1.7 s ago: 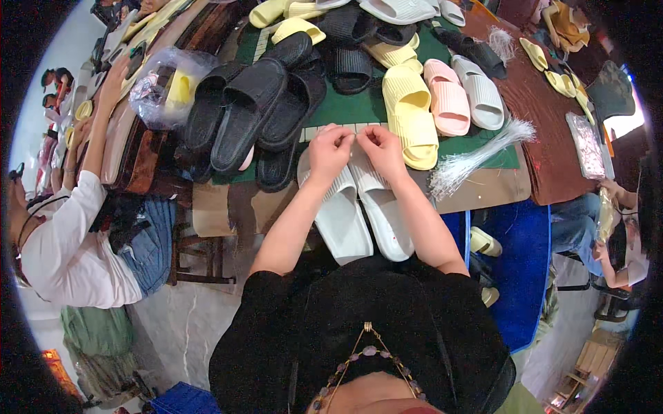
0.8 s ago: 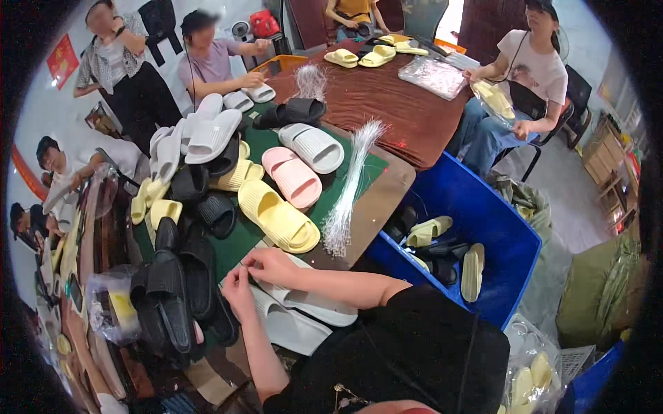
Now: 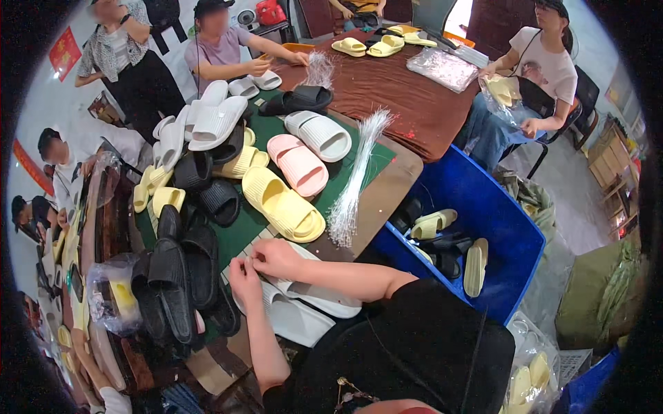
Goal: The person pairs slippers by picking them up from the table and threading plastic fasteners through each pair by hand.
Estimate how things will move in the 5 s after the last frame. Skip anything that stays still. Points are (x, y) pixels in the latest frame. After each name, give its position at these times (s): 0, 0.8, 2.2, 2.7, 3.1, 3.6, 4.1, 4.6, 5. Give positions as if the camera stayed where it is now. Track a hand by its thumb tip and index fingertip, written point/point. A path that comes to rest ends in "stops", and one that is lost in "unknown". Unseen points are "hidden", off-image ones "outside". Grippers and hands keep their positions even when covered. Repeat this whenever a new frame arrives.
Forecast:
thin clear plastic fastener: (251, 259) (254, 245) (253, 250) (252, 251) (250, 249) (251, 251) (256, 254) (253, 252) (256, 244)
left hand: (247, 258)/(247, 263) (252, 251)/(251, 246) (249, 253)/(250, 249) (246, 252)/(244, 249) (249, 252)/(246, 248) (252, 254)/(244, 247) (254, 254)/(241, 252) (248, 252)/(238, 250) (255, 251)/(250, 245)
right hand: (253, 262)/(259, 258) (258, 248)/(252, 243) (258, 251)/(260, 249) (259, 248)/(261, 249) (256, 253)/(255, 247) (257, 254)/(257, 249) (257, 254)/(261, 250) (258, 251)/(260, 250) (258, 248)/(253, 242)

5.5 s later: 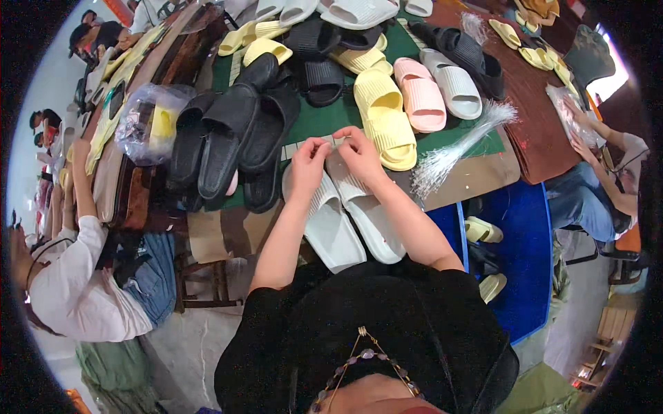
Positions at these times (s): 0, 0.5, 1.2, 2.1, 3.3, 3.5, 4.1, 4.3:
white ribbed slipper: (327, 219) (327, 219) (321, 213) (281, 173) (182, 126) stops
white ribbed slipper: (368, 212) (368, 212) (365, 204) (351, 196) (241, 87) (228, 82) stops
yellow ribbed slipper: (381, 109) (381, 109) (381, 109) (381, 109) (379, 104) (375, 99) (353, 143) (338, 147)
yellow ribbed slipper: (391, 132) (391, 132) (391, 132) (391, 132) (386, 128) (379, 123) (360, 168) (358, 174)
left hand: (327, 145)/(328, 144) (328, 142)/(327, 140) (371, 217)/(358, 192) (322, 200)/(317, 169) (225, 118)/(206, 100) (311, 138)/(295, 111) (354, 136)/(341, 106) (326, 142)/(313, 118)
right hand: (342, 147)/(337, 138) (347, 140)/(345, 133) (363, 130)/(360, 126) (393, 161)/(399, 148) (385, 139)/(403, 118) (373, 153)/(388, 124) (366, 203)/(389, 170) (375, 203)/(395, 174)

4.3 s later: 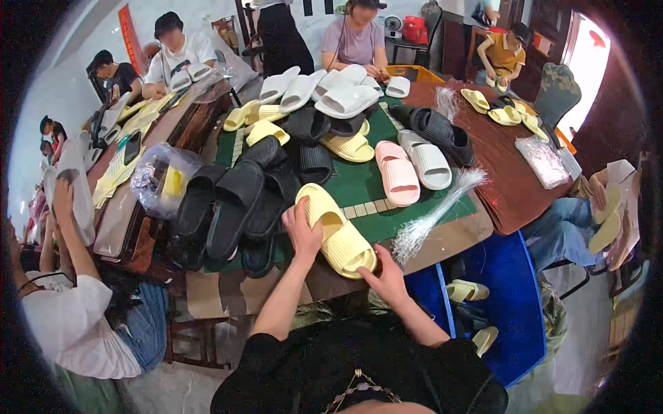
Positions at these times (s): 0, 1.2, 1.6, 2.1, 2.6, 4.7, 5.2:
yellow ribbed slipper: (327, 223) (326, 252) (326, 256) (325, 255) (326, 255) (321, 261) (323, 265)
yellow ribbed slipper: (345, 246) (361, 240) (355, 241) stops
left hand: (318, 218)/(307, 197) (312, 244)/(307, 219) (310, 244)/(300, 225) (310, 245)/(300, 227) (311, 245)/(300, 227) (306, 226)/(298, 233) (310, 219)/(304, 218)
right hand: (360, 270)/(378, 245) (348, 195)/(350, 188) (351, 204)/(351, 200) (412, 265)/(412, 262) (391, 243)/(391, 237) (326, 251)/(332, 253) (319, 252)/(322, 251)

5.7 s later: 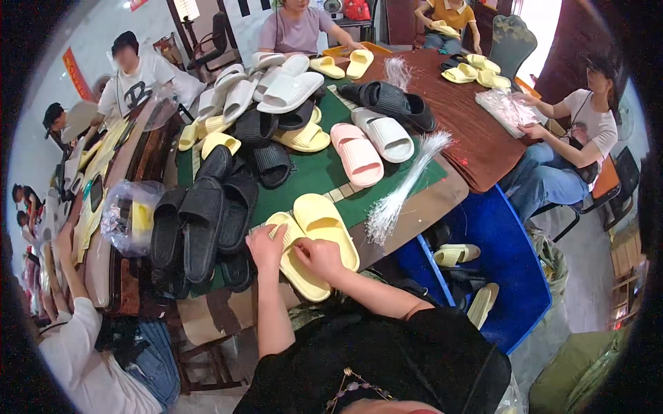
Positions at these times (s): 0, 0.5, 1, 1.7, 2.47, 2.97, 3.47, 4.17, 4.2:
yellow ribbed slipper: (326, 232) (326, 232) (326, 232) (326, 232) (332, 238) (341, 240) (342, 240) (335, 246) (335, 246)
thin clear plastic fastener: (291, 245) (293, 241) (307, 242) (334, 221) (322, 224) (328, 226) (325, 226) (299, 210) (298, 209)
left hand: (284, 226)/(274, 228) (289, 213)/(281, 215) (281, 208)/(279, 215) (283, 208)/(279, 211) (306, 200)/(307, 203) (318, 213)/(320, 213) (316, 214)/(316, 211) (286, 202)/(289, 198) (285, 201)/(288, 198)
right hand: (295, 249)/(299, 246) (295, 247)/(302, 247) (326, 257)/(329, 254) (407, 205)/(404, 204) (330, 234)/(340, 221) (335, 234)/(350, 204) (335, 234)/(347, 204) (312, 217)/(314, 204) (308, 213)/(310, 201)

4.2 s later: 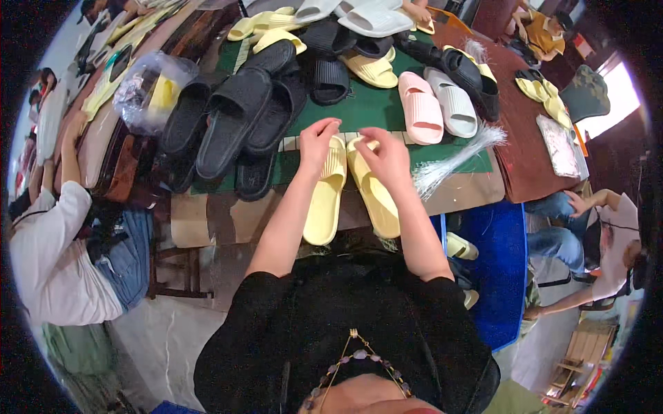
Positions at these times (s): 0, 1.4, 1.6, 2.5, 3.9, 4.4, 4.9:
left hand: (335, 123)/(339, 121) (342, 130)/(344, 126) (343, 131)/(345, 128) (349, 139)/(349, 136) (348, 139)/(348, 137) (346, 132)/(348, 127) (346, 134)/(345, 127)

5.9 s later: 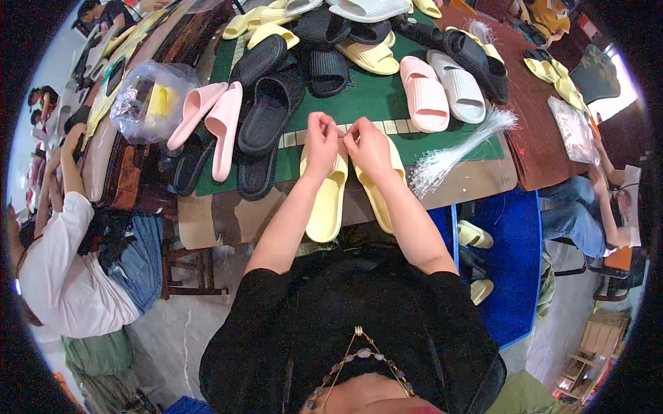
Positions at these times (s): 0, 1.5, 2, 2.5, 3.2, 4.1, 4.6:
left hand: (335, 123)/(329, 119) (343, 124)/(345, 121) (337, 119)/(341, 116) (341, 123)/(343, 118) stops

